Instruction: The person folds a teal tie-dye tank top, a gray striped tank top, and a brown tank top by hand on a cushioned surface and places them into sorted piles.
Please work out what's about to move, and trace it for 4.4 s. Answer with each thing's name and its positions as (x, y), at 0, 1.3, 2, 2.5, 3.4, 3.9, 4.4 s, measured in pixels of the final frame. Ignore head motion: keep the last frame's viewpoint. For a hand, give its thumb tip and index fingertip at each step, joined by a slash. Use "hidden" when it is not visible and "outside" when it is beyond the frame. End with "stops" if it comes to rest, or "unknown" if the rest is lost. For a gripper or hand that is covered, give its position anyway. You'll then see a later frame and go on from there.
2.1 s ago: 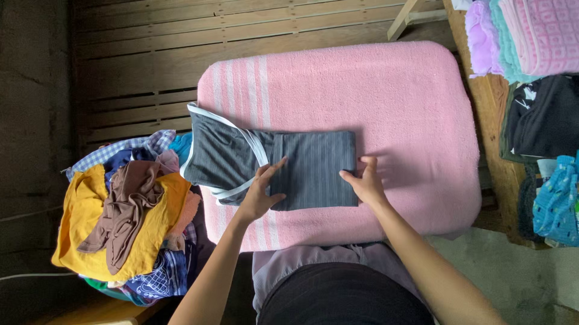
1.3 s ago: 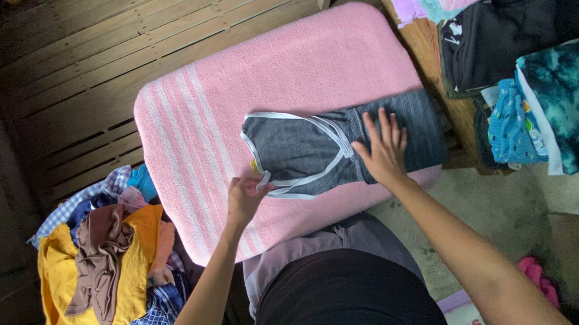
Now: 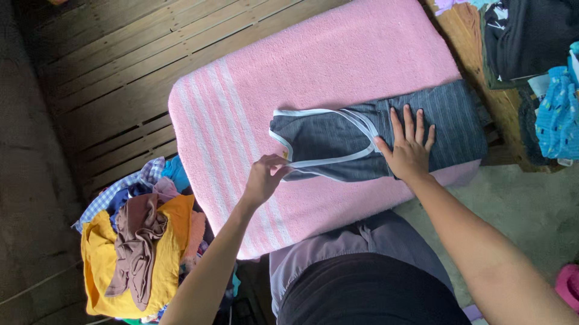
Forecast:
gray striped tank top with white trim: (375, 140) (384, 138) (344, 142) (324, 139) hidden outside outside
left hand: (290, 170)/(291, 168) (256, 142)/(260, 138) (275, 190)/(263, 134) (305, 166)/(291, 136) outside outside outside/(573, 91)
right hand: (375, 140)/(392, 111) (428, 121)/(455, 96) (281, 162)/(289, 136) (333, 149)/(356, 127) outside outside outside

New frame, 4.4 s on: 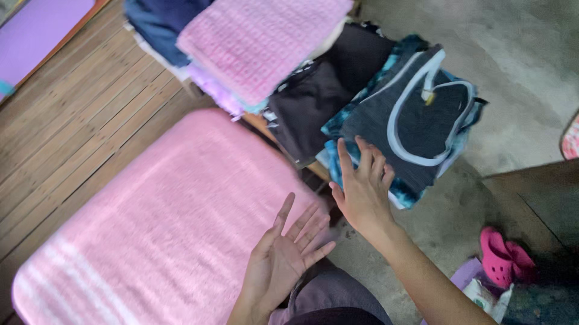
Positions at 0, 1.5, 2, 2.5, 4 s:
brown tank top: hidden outside (206, 317) outside (207, 300)
left hand: (276, 221)/(293, 195) outside outside outside outside
right hand: (330, 189)/(336, 145) outside (215, 303)/(199, 301) outside (304, 238)/(291, 226)

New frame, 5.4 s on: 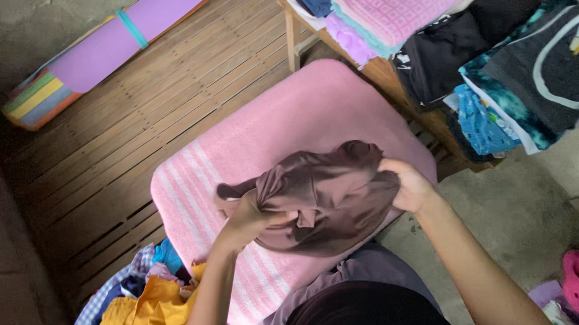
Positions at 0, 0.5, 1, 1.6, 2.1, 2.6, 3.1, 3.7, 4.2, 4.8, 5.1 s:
brown tank top: (317, 199) (294, 197) (291, 196) (274, 193) (296, 176) (237, 111) (296, 145) (304, 157) (307, 144) (305, 198) (310, 203)
left hand: (272, 215)/(280, 196) (263, 189)/(288, 183) (182, 207)/(236, 183) (106, 252)/(175, 185) (276, 190)/(277, 156) (100, 126)/(80, 133) (384, 212)/(378, 200) (253, 203)/(230, 191) (200, 205)/(207, 202) (220, 242)/(199, 238) (219, 213)/(199, 212)
right hand: (381, 165)/(373, 154) (314, 203)/(306, 202) (345, 149)/(344, 166) (379, 96)/(376, 92) (321, 150)/(296, 130) outside (366, 39)/(356, 34) (382, 183)/(388, 164) (407, 145)/(409, 146) (404, 191)/(406, 181) (361, 127)/(361, 122)

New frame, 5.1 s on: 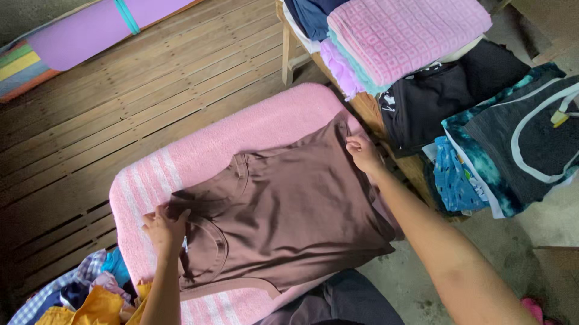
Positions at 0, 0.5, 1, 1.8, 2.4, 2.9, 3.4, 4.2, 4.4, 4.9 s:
brown tank top: (285, 215) (272, 206) (272, 198) (276, 189) (276, 205) (272, 210) (244, 140) (259, 192) (259, 192) (258, 185)
left hand: (188, 212)/(166, 208) (150, 201)/(151, 199) (154, 183)/(145, 179) (226, 135)/(213, 135) (171, 203)/(154, 205) (115, 205)/(118, 212) (97, 226)/(91, 241) (180, 277)/(149, 272) (228, 234)/(208, 223) (256, 210)/(236, 198)
right hand: (348, 146)/(348, 141) (343, 103)/(343, 103) (335, 104)/(333, 101) (323, 104)/(333, 97) (338, 151)/(350, 140) (360, 122)/(360, 114) (366, 119)/(364, 112) (361, 197)/(363, 183) (348, 173)/(343, 160) (322, 183)/(324, 158)

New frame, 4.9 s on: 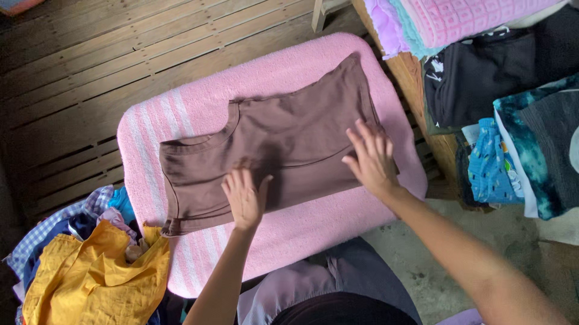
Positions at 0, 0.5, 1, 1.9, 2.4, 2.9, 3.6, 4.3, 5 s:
brown tank top: (276, 153) (279, 151) (286, 123) (287, 170) (268, 184) (237, 193) (232, 191) (192, 197) (285, 182)
left hand: (271, 179)/(251, 164) (247, 123)/(238, 94) (230, 89)/(231, 84) (197, 151)/(179, 128) (170, 195)/(165, 182) (193, 225)/(163, 181) (261, 197)/(253, 171) (163, 203)/(141, 187) (289, 191)/(309, 192)
right hand: (345, 160)/(352, 132) (348, 97)/(343, 70) (347, 55)/(347, 47) (373, 156)/(392, 146) (352, 157)/(358, 135) (245, 194)/(255, 167) (288, 185)/(305, 166) (219, 196)/(237, 179) (307, 220)/(309, 188)

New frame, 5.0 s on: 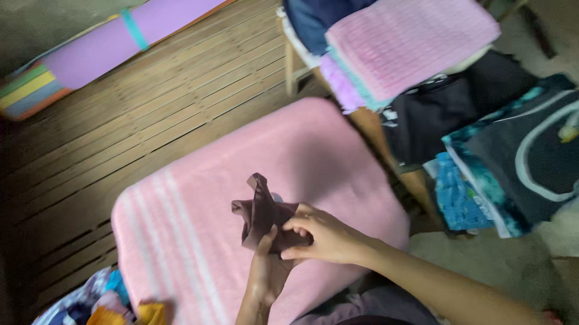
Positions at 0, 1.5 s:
brown tank top: (267, 219) (458, 101)
left hand: (273, 227)/(293, 226) (464, 107)/(459, 109)
right hand: (289, 251)/(289, 222) (478, 87)/(491, 92)

